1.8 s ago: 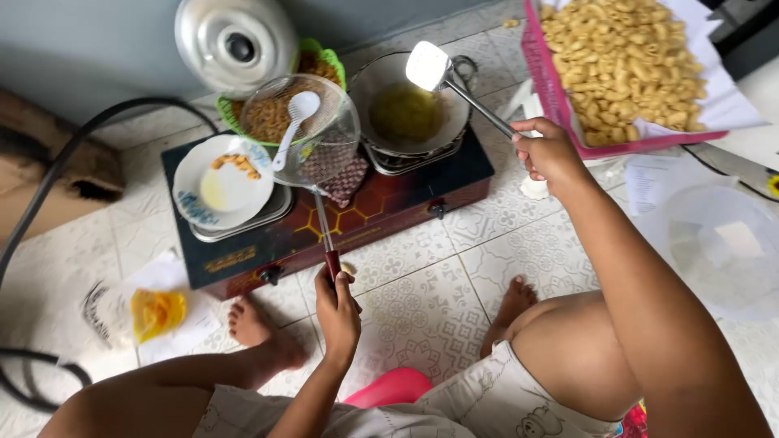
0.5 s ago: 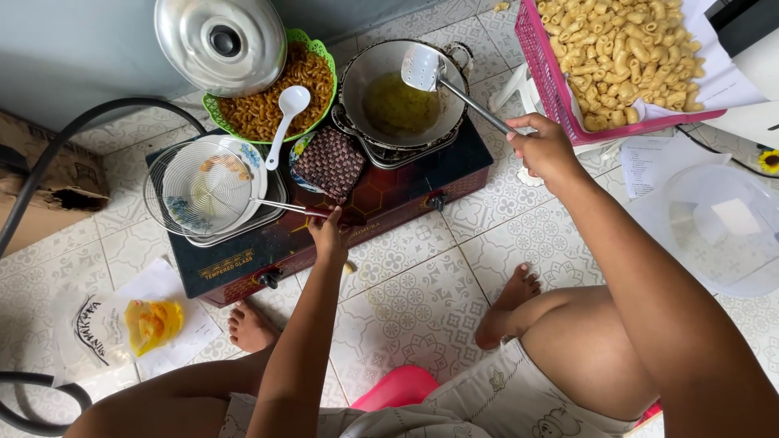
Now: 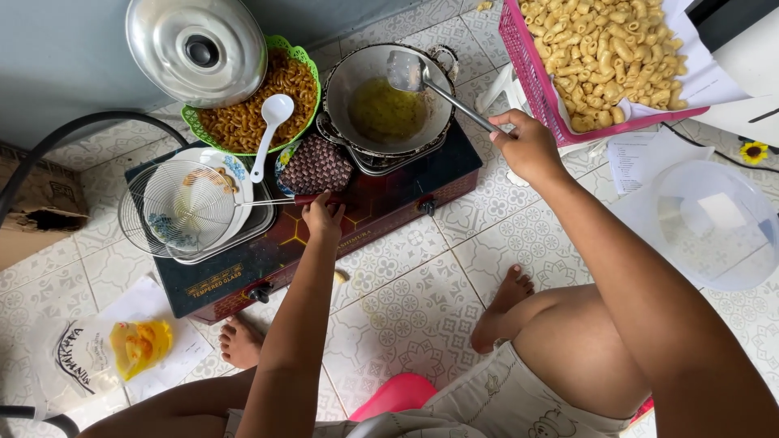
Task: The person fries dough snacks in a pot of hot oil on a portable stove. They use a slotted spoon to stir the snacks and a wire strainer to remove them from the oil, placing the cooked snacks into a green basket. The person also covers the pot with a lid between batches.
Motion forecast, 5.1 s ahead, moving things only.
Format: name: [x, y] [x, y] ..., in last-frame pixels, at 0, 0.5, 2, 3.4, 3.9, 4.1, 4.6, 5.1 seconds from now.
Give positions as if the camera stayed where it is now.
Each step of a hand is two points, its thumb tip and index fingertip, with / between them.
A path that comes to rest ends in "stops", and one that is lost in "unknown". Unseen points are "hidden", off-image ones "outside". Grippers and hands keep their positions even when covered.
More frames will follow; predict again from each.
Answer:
wire strainer with red handle: [189, 206] [172, 204] stops
white plastic spoon: [271, 124] [271, 124] [273, 113] [273, 111] [277, 112] [267, 113] [254, 125] [302, 108]
left hand: [327, 191]/[307, 207] [328, 201]/[305, 212] [279, 158]/[247, 149] [281, 138]/[269, 131] [282, 147]/[274, 140] [279, 152]/[268, 143] [262, 161]/[252, 148] [291, 153]/[287, 138]
right hand: [497, 136]/[490, 126] [518, 133]/[506, 123] [499, 139]/[491, 130] [485, 138]/[478, 130] [490, 136]/[483, 128] stops

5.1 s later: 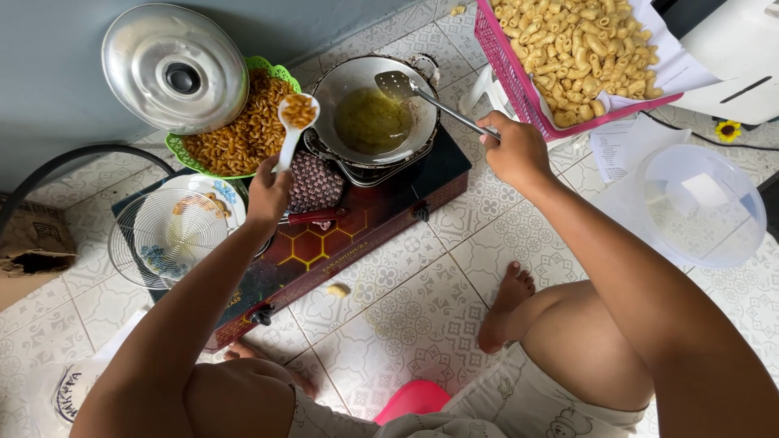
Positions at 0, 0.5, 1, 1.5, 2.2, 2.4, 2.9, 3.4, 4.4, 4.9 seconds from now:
metal slotted spatula: [436, 103] [440, 115] [429, 124] [425, 103] [396, 136] [412, 115] [437, 115] [399, 136] [421, 122] [446, 103]
white plastic spoon: [293, 127] [349, 124] [349, 105] [261, 133] [253, 144] [256, 145] [255, 189] stops
metal pot lid with black knob: [177, 72] [177, 72] [177, 72] [177, 72] [177, 72] [177, 72] [179, 68] [184, 71] [206, 89] [274, 96]
left hand: [286, 172]/[280, 158] [337, 156]/[329, 139] [329, 150]/[334, 126] [266, 168]/[253, 159] [281, 193]/[250, 172] [261, 181]/[242, 172] [201, 89]/[166, 64] [208, 89]/[177, 76] [232, 119]/[195, 94] [291, 104]/[259, 95]
right hand: [487, 138]/[479, 128] [488, 146]/[479, 138] [481, 151]/[472, 144] [466, 136]/[458, 129] [438, 158]/[436, 154] [459, 148]/[454, 141] [479, 151]/[478, 146] [448, 160]/[445, 160] [470, 149]/[466, 144] [480, 138]/[478, 119]

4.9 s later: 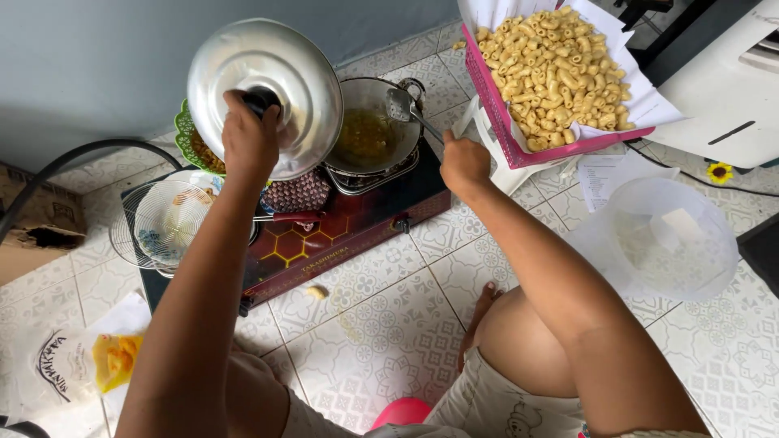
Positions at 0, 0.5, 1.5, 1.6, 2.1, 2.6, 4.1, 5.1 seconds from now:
metal slotted spatula: [420, 119] [391, 160] [383, 157] [382, 150] [385, 156] [421, 114] [436, 100] [441, 101]
metal pot lid with black knob: [264, 101] [245, 132] [251, 119] [254, 120] [268, 127] [305, 117] [355, 123] [358, 125]
left hand: [275, 108]/[247, 98] [259, 138]/[222, 126] [274, 142]/[252, 114] [276, 143]/[254, 114] [286, 144]/[264, 119] [321, 125]/[297, 106] [364, 119]/[349, 110] [367, 119]/[350, 109]
right hand: [449, 153]/[449, 136] [423, 174]/[423, 171] [419, 175]/[418, 171] [421, 170]/[420, 166] [426, 178]/[423, 171] [455, 150]/[454, 141] [468, 153]/[462, 133] [471, 155]/[465, 134]

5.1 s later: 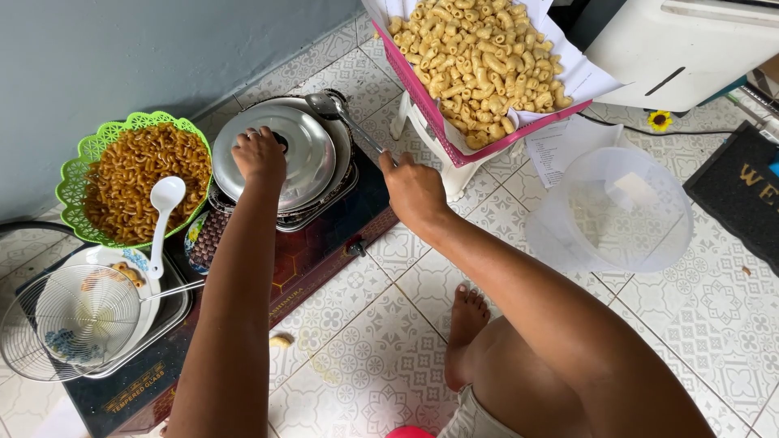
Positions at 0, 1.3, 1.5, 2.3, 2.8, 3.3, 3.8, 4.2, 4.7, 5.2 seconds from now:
left hand: [284, 146]/[261, 139] [285, 146]/[264, 139] [286, 147]/[265, 139] [286, 147]/[265, 139] [286, 146]/[265, 138] [286, 146]/[264, 138] [286, 146]/[264, 139] [288, 145]/[267, 140] [289, 145]/[268, 138] [293, 178]/[274, 158]

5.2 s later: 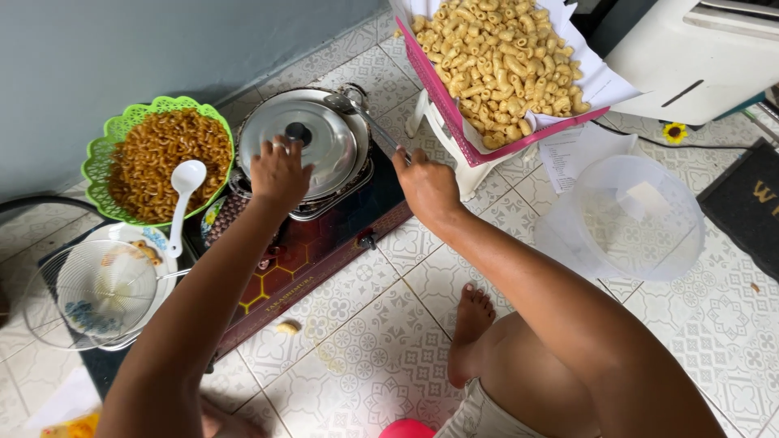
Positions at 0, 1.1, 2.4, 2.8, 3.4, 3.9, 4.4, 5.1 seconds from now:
left hand: [313, 167]/[295, 147] [212, 285]/[201, 286] [199, 298]/[184, 296] [206, 293]/[191, 288] [222, 291]/[212, 280] stops
right hand: [414, 166]/[403, 152] [425, 179]/[409, 153] [423, 181]/[410, 153] [423, 179]/[410, 151] [424, 182]/[412, 152] stops

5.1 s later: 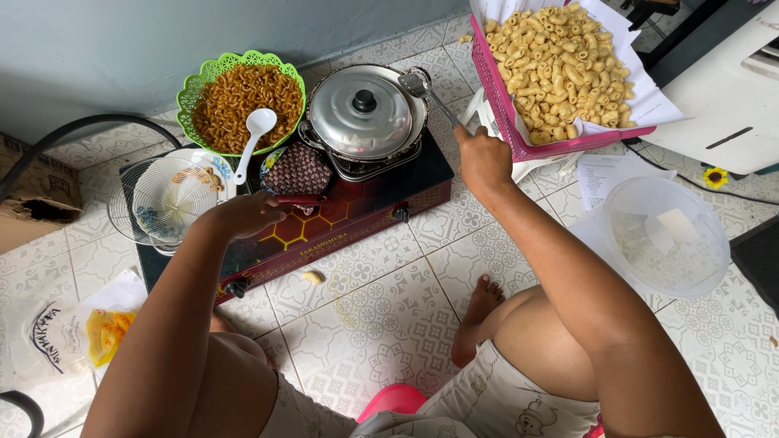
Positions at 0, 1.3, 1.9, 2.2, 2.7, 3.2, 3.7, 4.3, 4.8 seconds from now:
left hand: [283, 216]/[275, 206] [291, 214]/[286, 203] [282, 222]/[272, 215] [274, 219]/[271, 212] [282, 216]/[275, 206] [279, 224]/[270, 221] [325, 196]/[309, 213] [310, 191]/[295, 209] [288, 187]/[278, 193]

